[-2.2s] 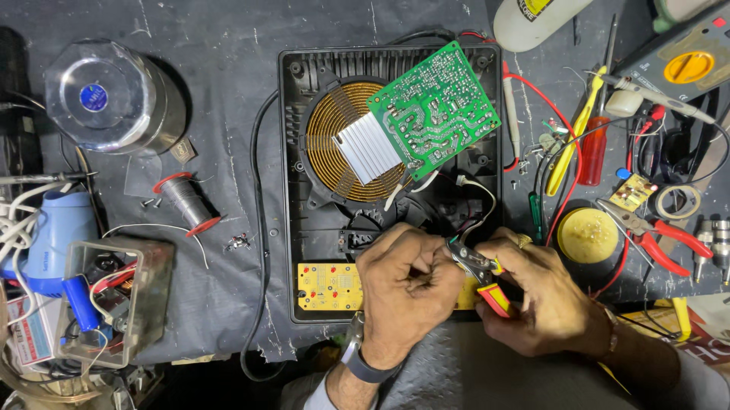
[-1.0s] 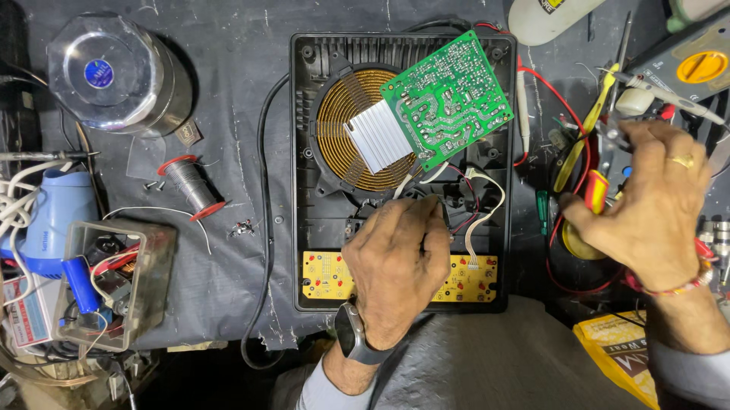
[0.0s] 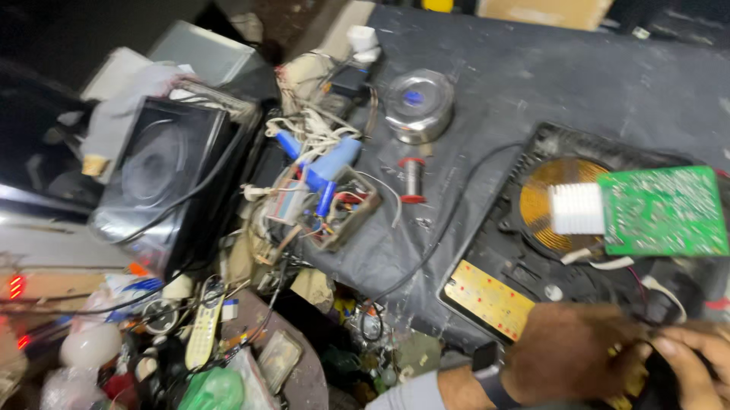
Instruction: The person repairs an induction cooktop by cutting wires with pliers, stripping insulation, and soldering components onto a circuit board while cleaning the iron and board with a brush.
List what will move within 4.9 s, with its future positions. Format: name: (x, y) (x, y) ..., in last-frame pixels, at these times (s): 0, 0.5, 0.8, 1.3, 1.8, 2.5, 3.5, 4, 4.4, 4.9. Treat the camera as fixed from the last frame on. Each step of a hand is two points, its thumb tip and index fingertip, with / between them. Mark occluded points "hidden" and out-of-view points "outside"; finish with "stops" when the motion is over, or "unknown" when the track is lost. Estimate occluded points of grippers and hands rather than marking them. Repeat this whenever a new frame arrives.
green and tan circuit board with heatsink: (648, 212) (648, 212) (648, 212) (648, 212) (648, 212) (648, 212) (648, 212) (648, 212) (648, 212) (619, 210)
short thin green wire: hidden outside outside outside outside hidden hidden (723, 354) (549, 237) (548, 208)
left hand: (652, 357)/(636, 352) outside outside outside outside outside outside (709, 355)/(707, 355) (549, 241)/(545, 240) (543, 211)/(546, 208)
right hand: (654, 341)/(659, 329) outside outside outside outside outside outside outside (706, 338)/outside (656, 308)/(702, 275)

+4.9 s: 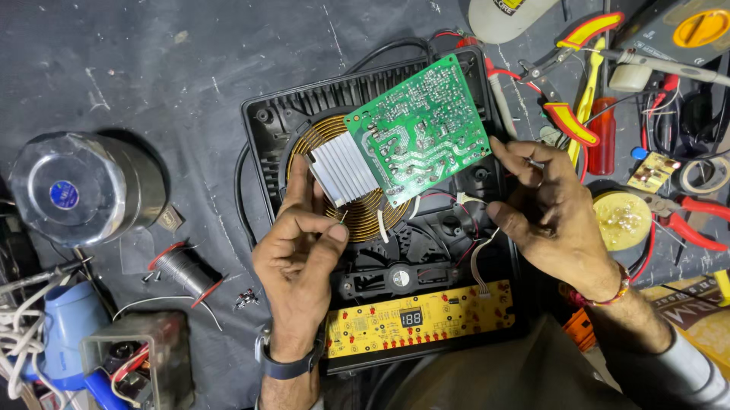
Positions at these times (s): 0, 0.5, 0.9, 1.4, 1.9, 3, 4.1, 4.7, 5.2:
short thin green wire: (342, 220) (343, 245) (353, 222) (377, 218) (397, 218) (423, 226) (364, 217) (370, 219) (372, 216)
left hand: (340, 226)/(340, 225) (339, 248)/(340, 247) (346, 236)/(346, 233) (371, 228)/(368, 222) (394, 231)/(390, 227) (422, 238)/(411, 232) (363, 228)/(355, 228) (368, 228)/(363, 229) (369, 226)/(365, 228)
right hand: (498, 212)/(513, 156) (511, 218)/(523, 163) (498, 221)/(504, 168) (496, 227)/(503, 172) (492, 223)/(502, 166) (490, 219)/(500, 168) (504, 200)/(510, 160) (507, 197)/(508, 167) (504, 193)/(507, 162)

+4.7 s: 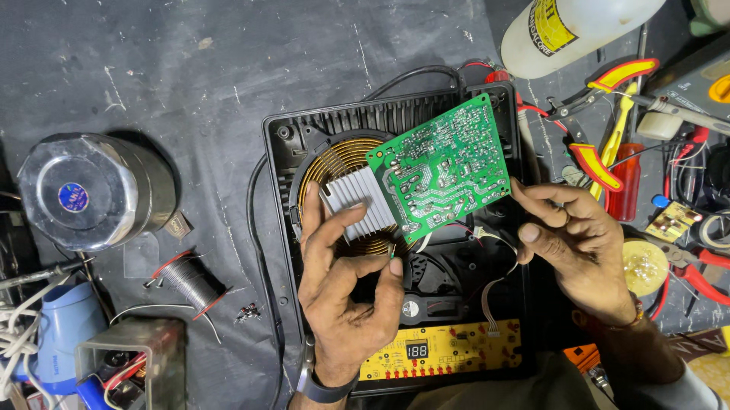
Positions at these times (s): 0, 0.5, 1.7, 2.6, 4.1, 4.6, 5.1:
green and tan circuit board with heatsink: (429, 173) (429, 170) (429, 171) (438, 178) (428, 176) (463, 189) (528, 265)
short thin green wire: (392, 253) (394, 249) (387, 252) (387, 258) (394, 249) (433, 313) hidden
left hand: (389, 262)/(384, 263) (391, 259)/(387, 261) (380, 262)/(377, 258) (383, 268)/(377, 265) (388, 256)/(383, 254) (432, 322)/(427, 320) outside/(503, 404)
right hand: (528, 229)/(531, 198) (526, 225)/(530, 193) (522, 227)/(530, 188) (480, 368)/(470, 328) (683, 338)/(651, 339) (644, 258)/(616, 228) (620, 242)/(599, 202)

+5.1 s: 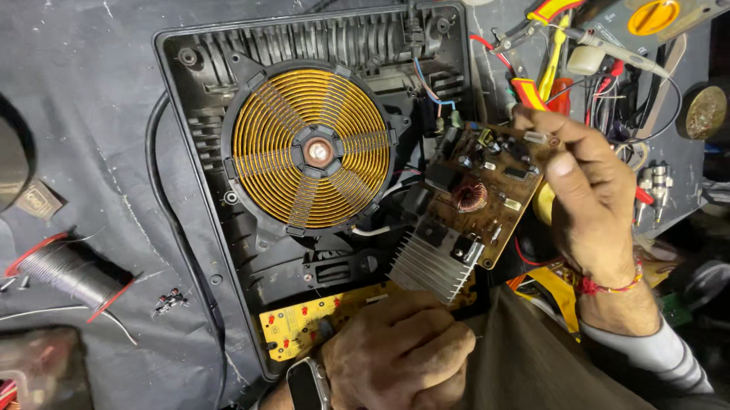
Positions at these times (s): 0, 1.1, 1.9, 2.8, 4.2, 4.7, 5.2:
green and tan circuit board with heatsink: (477, 196) (496, 188) (497, 182) (505, 177) (462, 196) (470, 201) (505, 205)
left hand: (470, 354)/(472, 336) (457, 382)/(449, 369) (470, 375)/(471, 355) (468, 382)/(467, 345) (470, 382)/(460, 366) (471, 373)/(457, 357) (459, 392)/(458, 376)
right hand: (568, 158)/(540, 125) (579, 155)/(558, 128) (584, 152)/(561, 122) (594, 143)/(567, 114) (470, 202)/(455, 154) (504, 259)/(461, 185) (486, 190)/(483, 145)

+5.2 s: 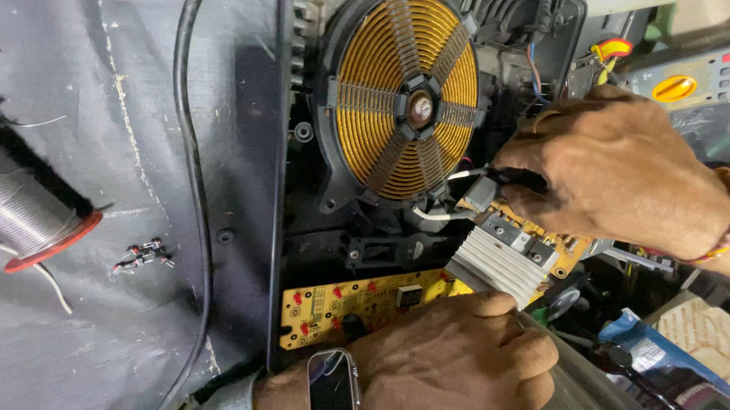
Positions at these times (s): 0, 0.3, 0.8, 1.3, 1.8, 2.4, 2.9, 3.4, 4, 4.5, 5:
green and tan circuit board with heatsink: (530, 222) (535, 224) (503, 180) (503, 181) (520, 184) (520, 184) (520, 184) (520, 184) (493, 190) (477, 188) (477, 188)
left hand: (522, 406)/(514, 389) outside (513, 373)/(494, 348) (506, 350)/(494, 333) (504, 354)/(487, 338) (491, 343)/(480, 336) (493, 339)/(481, 328) (491, 341)/(488, 323) (490, 339)/(490, 331) (488, 345)/(492, 329) (494, 345)/(497, 326)
right hand: (521, 205)/(517, 163) (524, 193)/(523, 164) (514, 179)/(520, 161) (504, 219)/(514, 168) (541, 225)/(547, 181) (581, 222)/(558, 194) (561, 212)/(562, 197) (551, 201)/(569, 181) (544, 179)/(548, 157) (556, 174)/(578, 151) (474, 250)/(611, 155)

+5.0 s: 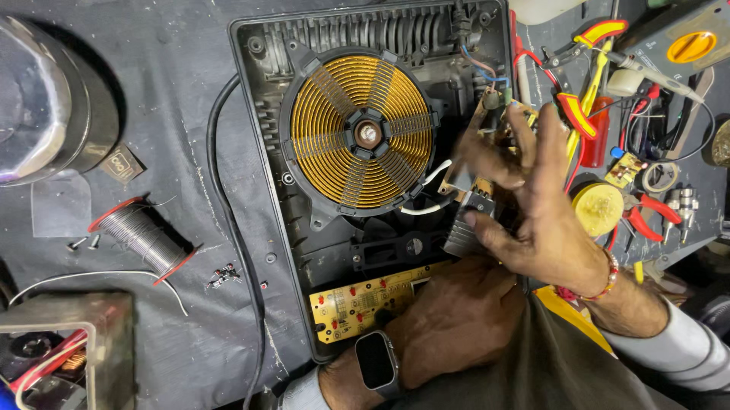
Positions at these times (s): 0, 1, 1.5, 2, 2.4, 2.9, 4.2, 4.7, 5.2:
green and tan circuit board with heatsink: (485, 171) (485, 171) (485, 171) (485, 171) (501, 175) (499, 165) (502, 180) (501, 182) (492, 184)
left hand: (505, 319)/(506, 301) (496, 320)/(499, 304) (496, 323)/(496, 310) (500, 321)/(503, 300) (496, 321)/(495, 309) (480, 314)/(466, 305) (431, 289)/(423, 293) (432, 292)/(420, 297) (425, 291)/(415, 302)
right hand: (470, 230)/(558, 118) (606, 145)/(603, 119) (561, 324)/(548, 317) (585, 296)/(585, 293) (579, 161)/(583, 154) (570, 118)/(554, 111) (572, 146)/(564, 126) (551, 150)/(550, 132) (536, 155)/(541, 134)

